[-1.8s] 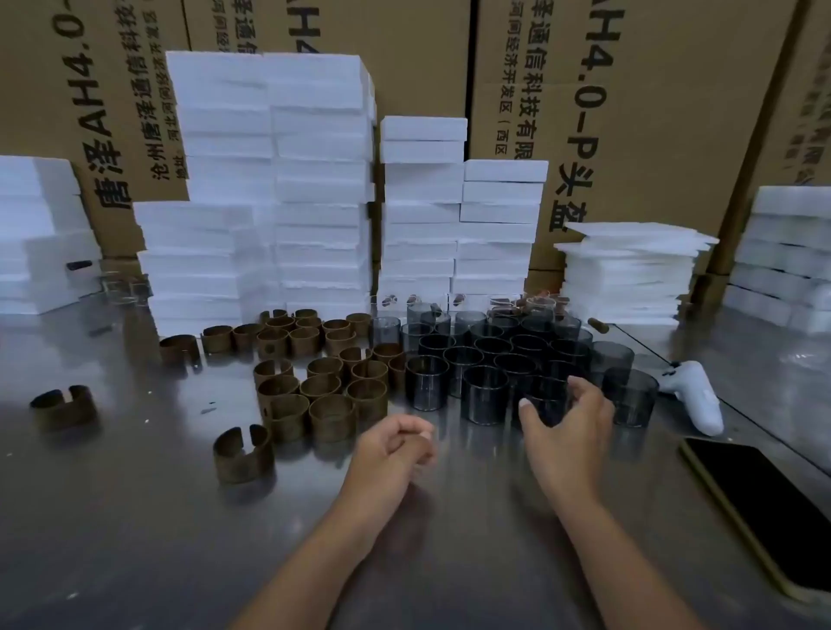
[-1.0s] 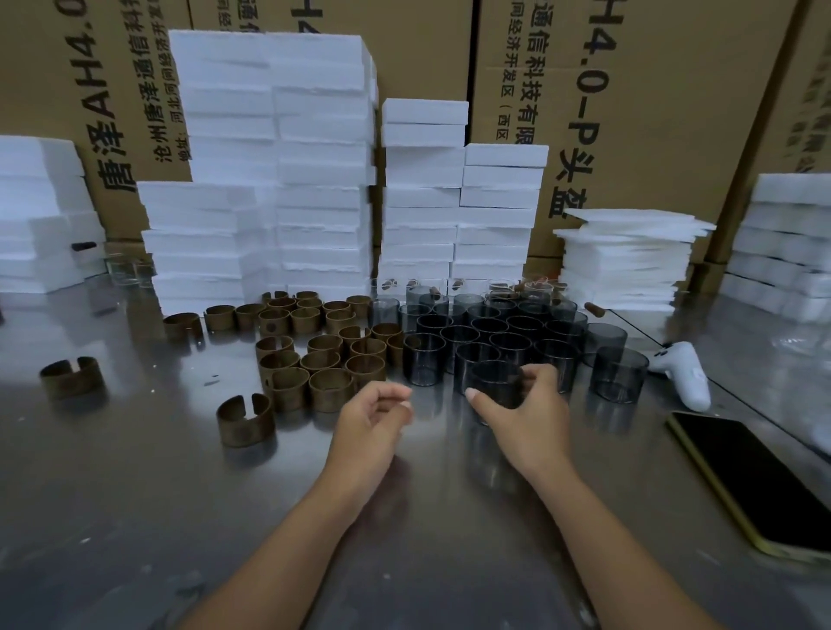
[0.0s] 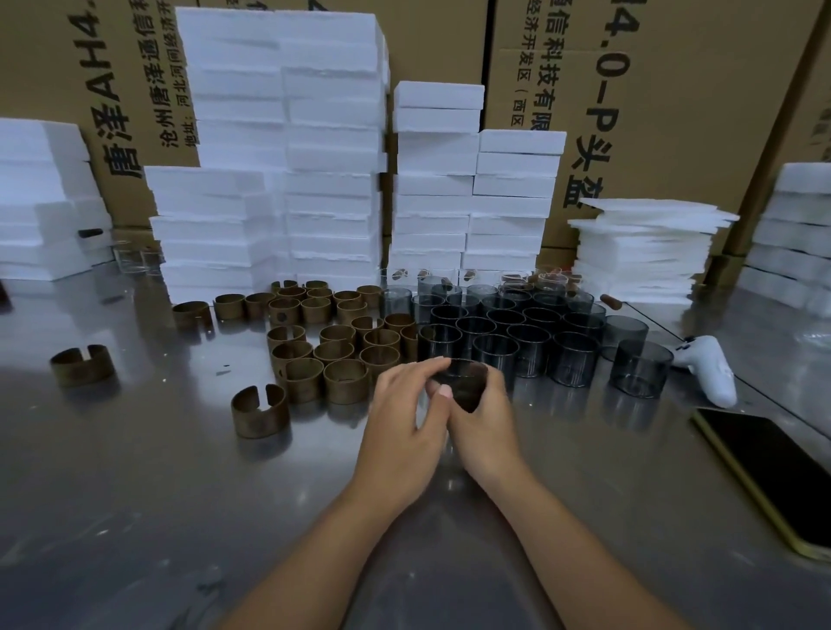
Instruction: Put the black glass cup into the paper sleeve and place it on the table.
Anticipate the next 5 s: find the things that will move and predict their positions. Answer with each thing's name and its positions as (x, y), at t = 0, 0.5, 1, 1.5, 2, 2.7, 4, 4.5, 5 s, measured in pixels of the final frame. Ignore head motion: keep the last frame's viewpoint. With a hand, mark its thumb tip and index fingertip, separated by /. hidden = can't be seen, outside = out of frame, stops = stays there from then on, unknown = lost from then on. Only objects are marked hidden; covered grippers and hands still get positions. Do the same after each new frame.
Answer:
black glass cup: (458, 390) (442, 388) (447, 396) (461, 390) (455, 385) (457, 389) (416, 378) (441, 387) (441, 381)
left hand: (443, 386)/(458, 355) (432, 369)/(434, 339) (449, 383)/(471, 368) (447, 385)/(462, 373) (433, 378)/(436, 345) (448, 379)/(475, 372) (437, 374)/(419, 355) (466, 396)/(447, 361) (462, 395)/(440, 352)
right hand: (424, 380)/(453, 363) (407, 407)/(437, 360) (412, 412)/(426, 372) (425, 391)/(458, 364) (422, 390)/(450, 353) (417, 399)/(441, 368) (425, 412)/(439, 354) (466, 375)/(446, 380) (469, 361)/(429, 372)

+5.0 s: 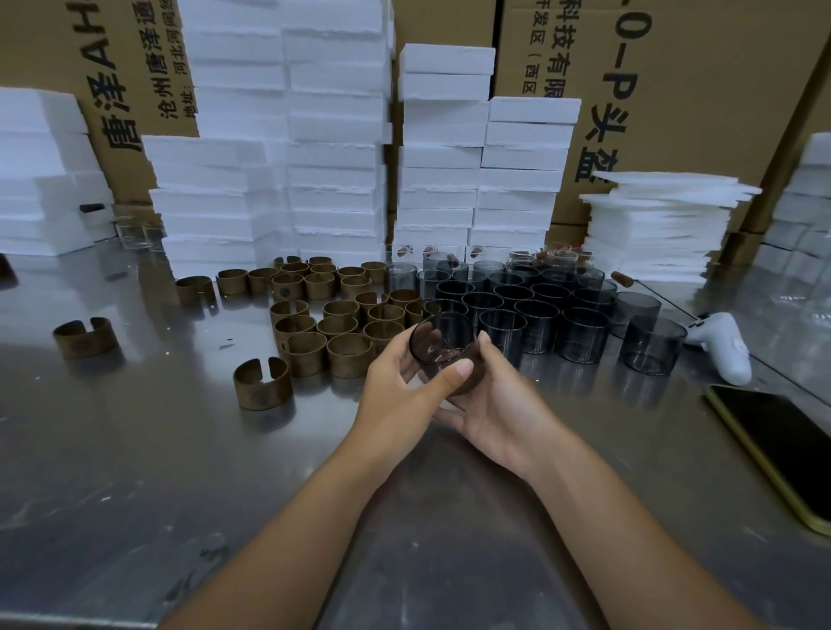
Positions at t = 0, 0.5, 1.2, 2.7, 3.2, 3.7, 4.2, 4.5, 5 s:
black glass cup: (447, 355) (441, 351) (449, 350) (444, 356) (439, 357) (435, 347) (446, 338) (448, 345) (440, 335)
left hand: (469, 368)/(446, 324) (464, 366)/(447, 323) (472, 369)/(457, 326) (458, 346)/(452, 333) (462, 348)/(454, 338) (423, 330)/(450, 339) (425, 329)/(431, 328) (447, 347)/(426, 328) (417, 330)/(447, 330)
right hand: (476, 334)/(434, 346) (468, 337)/(439, 372) (476, 336)/(447, 347) (472, 326)/(445, 342) (449, 327)/(421, 339) (455, 330)/(430, 331) (461, 322)/(433, 324) (446, 331)/(436, 333) (464, 327)/(442, 321)

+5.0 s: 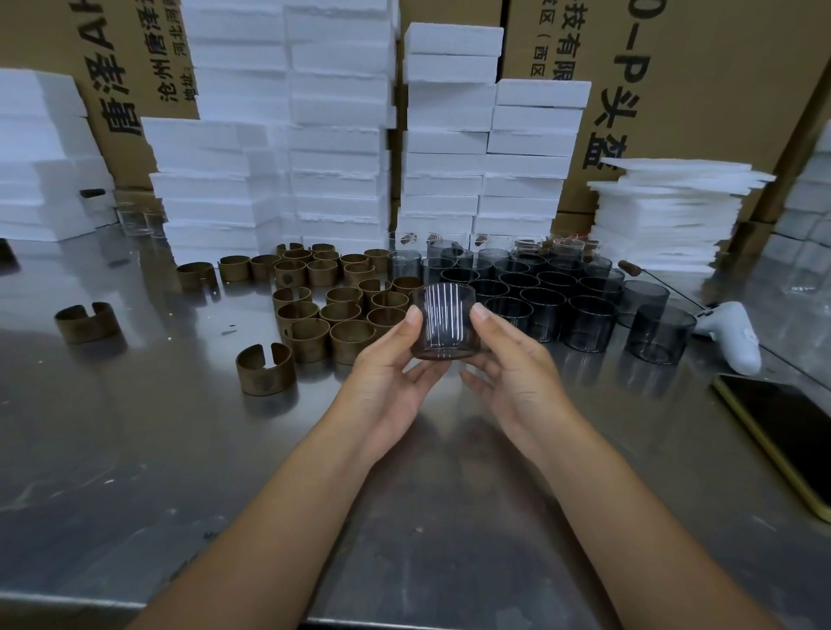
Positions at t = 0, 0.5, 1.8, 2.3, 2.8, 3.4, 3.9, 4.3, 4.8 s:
black glass cup: (445, 321) (454, 325) (456, 329) (447, 320) (450, 336) (436, 323) (472, 325) (466, 328) (468, 330)
brown paper sleeve: (351, 342) (351, 342) (351, 342) (351, 342) (351, 342) (351, 342) (351, 342) (353, 336) (397, 319)
left hand: (422, 315)/(452, 316) (434, 319)/(445, 321) (456, 332)/(454, 325) (428, 317)/(456, 326) (443, 314)/(435, 296) (446, 320)/(443, 318) (425, 336)/(419, 318) (392, 364)/(369, 322) (415, 329)/(414, 335)
right hand: (470, 312)/(447, 307) (464, 308)/(455, 308) (459, 317)/(446, 315) (467, 308)/(434, 316) (466, 317)/(441, 345) (441, 322)/(431, 343) (483, 313)/(464, 337) stops

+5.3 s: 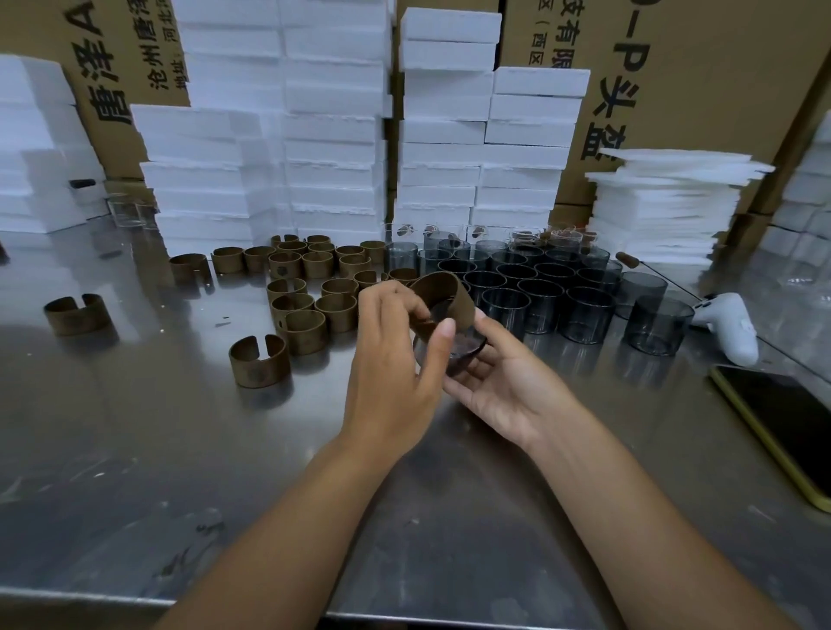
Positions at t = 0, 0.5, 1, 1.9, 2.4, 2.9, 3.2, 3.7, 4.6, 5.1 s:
brown paper sleeve: (441, 303) (457, 316) (458, 318) (451, 306) (459, 307) (459, 312) (462, 313) (459, 312) (450, 315) (451, 336)
left hand: (441, 316)/(426, 312) (475, 340)/(438, 276) (476, 329)/(448, 273) (443, 306)/(459, 297) (460, 318)/(449, 300) (455, 312)/(461, 291) (453, 319)/(460, 295) (439, 315)/(447, 295) (434, 312)/(453, 322) (431, 312)/(449, 325)
right hand: (461, 313)/(447, 323) (492, 289)/(440, 311) (466, 309)/(443, 310) (470, 300)/(451, 298) (465, 310)/(453, 303) (461, 309)/(452, 284) (458, 316)/(458, 295) (466, 307)/(458, 290) (460, 303)/(452, 323) (483, 296)/(450, 320)

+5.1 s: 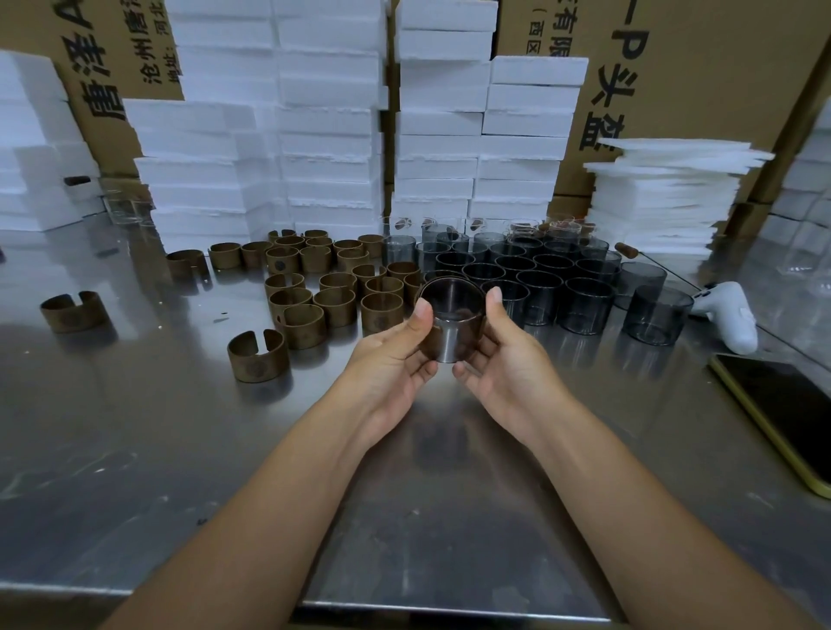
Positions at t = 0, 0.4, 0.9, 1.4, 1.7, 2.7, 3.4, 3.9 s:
black glass cup: (451, 320) (449, 315) (466, 308) (441, 311) (453, 319) (548, 315) stops
brown paper sleeve: (449, 327) (448, 330) (462, 290) (443, 311) (455, 316) (543, 323) stops
black glass cup: (510, 301) (510, 301) (510, 301) (510, 301) (510, 301) (510, 301) (478, 312) (441, 313)
left hand: (429, 304)/(447, 317) (428, 305)/(452, 319) (439, 307)/(451, 315) (429, 302)/(447, 300) (435, 306)/(457, 306) (422, 334)/(428, 322) (418, 318)/(426, 306) (409, 302)/(420, 284)
right hand: (481, 287)/(448, 312) (478, 293)/(447, 311) (485, 280)/(457, 289) (438, 328)/(448, 274) (440, 318)/(457, 289) (532, 322)/(582, 287) (458, 324)/(474, 300) (411, 325)/(448, 284)

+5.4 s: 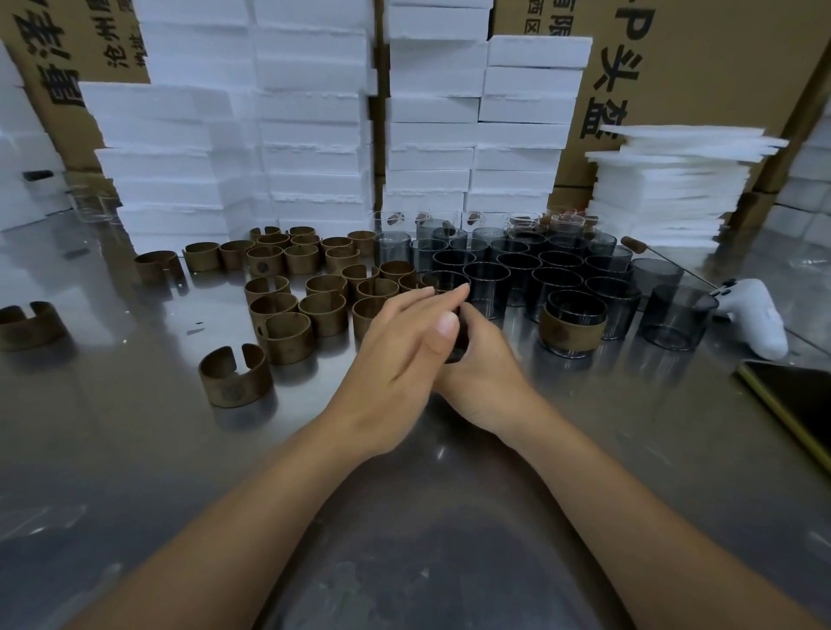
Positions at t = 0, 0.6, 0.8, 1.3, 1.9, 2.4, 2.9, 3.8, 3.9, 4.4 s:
black glass cup: (448, 331) (477, 323) (480, 322) (463, 323) (466, 333) (470, 330) (446, 330) (436, 332) (435, 332) (431, 320)
left hand: (449, 311)/(476, 280) (465, 327)/(488, 295) (454, 322)/(477, 291) (428, 305)/(443, 272) (462, 316)/(489, 292) (437, 302)/(462, 288) (464, 336)/(451, 301) (461, 339)/(437, 293) (457, 338)/(435, 291) (449, 323)/(434, 280)
right hand: (398, 361)/(413, 305) (432, 327)/(460, 299) (432, 327)/(465, 294) (417, 332)/(444, 287) (415, 346)/(426, 309) (425, 329)/(448, 297) (413, 347)/(429, 296) (457, 307)/(441, 314) (458, 307)/(434, 313) (461, 291)/(411, 309)

